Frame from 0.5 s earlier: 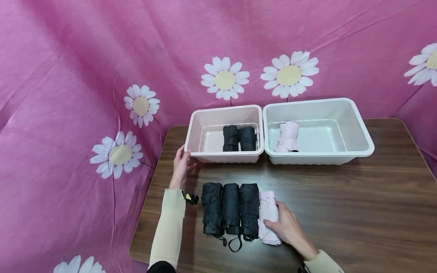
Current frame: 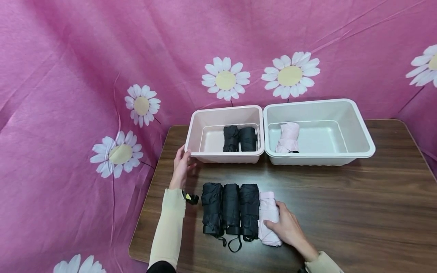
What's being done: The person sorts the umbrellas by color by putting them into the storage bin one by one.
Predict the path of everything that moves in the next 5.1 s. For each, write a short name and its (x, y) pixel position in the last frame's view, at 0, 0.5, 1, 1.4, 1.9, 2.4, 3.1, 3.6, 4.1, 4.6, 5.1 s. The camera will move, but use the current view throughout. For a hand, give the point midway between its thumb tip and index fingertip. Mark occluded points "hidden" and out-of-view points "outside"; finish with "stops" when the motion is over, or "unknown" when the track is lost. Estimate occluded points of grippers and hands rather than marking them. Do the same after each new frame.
pink folded umbrella: (270, 218) (270, 218) (270, 212) (274, 203) (282, 192) (295, 178) (312, 159) (329, 143) (337, 133) (337, 130) (336, 127)
right hand: (276, 214) (277, 213) (278, 206) (281, 197) (290, 185) (304, 169) (323, 152) (341, 137) (349, 128) (351, 124) (350, 122)

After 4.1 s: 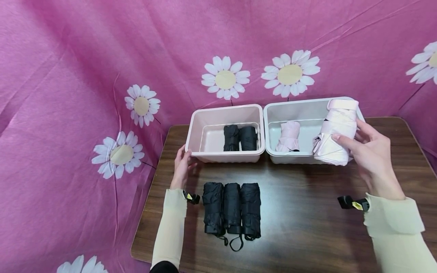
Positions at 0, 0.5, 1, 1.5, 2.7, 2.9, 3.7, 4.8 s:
pink folded umbrella: (337, 132) (338, 128) (337, 126) (335, 125) (307, 139) stops
right hand: (350, 126) (351, 122) (350, 120) (349, 119) (347, 120) (339, 122) (284, 162) (258, 205)

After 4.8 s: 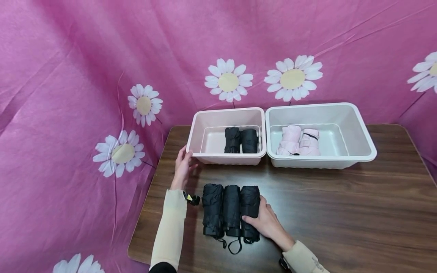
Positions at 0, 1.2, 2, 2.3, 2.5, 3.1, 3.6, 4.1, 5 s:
black folded umbrella: (250, 213) (263, 210) (260, 208) (260, 204) (258, 201) (259, 174) (262, 148) (262, 134) (245, 127)
right hand: (258, 208) (270, 210) (268, 207) (267, 203) (265, 199) (266, 173) (266, 151) (265, 137) (248, 129)

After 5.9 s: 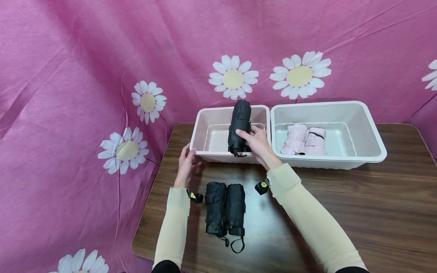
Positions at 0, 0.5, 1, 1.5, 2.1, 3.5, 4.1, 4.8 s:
black folded umbrella: (239, 127) (232, 126) (218, 139) stops
right hand: (243, 127) (243, 126) (247, 127) (261, 118) (252, 152) (243, 206) stops

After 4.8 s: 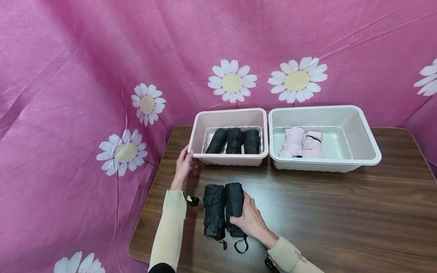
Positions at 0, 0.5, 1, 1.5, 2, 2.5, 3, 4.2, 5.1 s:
black folded umbrella: (235, 209) (235, 195) (244, 174) (260, 140) (268, 120) (267, 117) (261, 122) (245, 138) (245, 138)
right hand: (241, 205) (242, 191) (251, 172) (267, 140) (273, 119) (272, 115) (267, 118) (267, 125) (241, 166)

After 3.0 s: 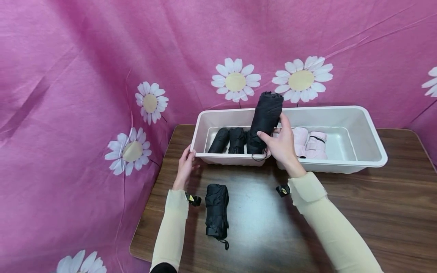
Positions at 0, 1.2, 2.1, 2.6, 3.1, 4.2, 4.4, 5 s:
black folded umbrella: (265, 122) (249, 137) stops
black folded umbrella: (217, 211) (217, 211) (217, 211) (217, 210) (217, 210) (226, 211) stops
right hand: (272, 119) (272, 126) (245, 166) (226, 202) (223, 208) (232, 211) (232, 215) (231, 215)

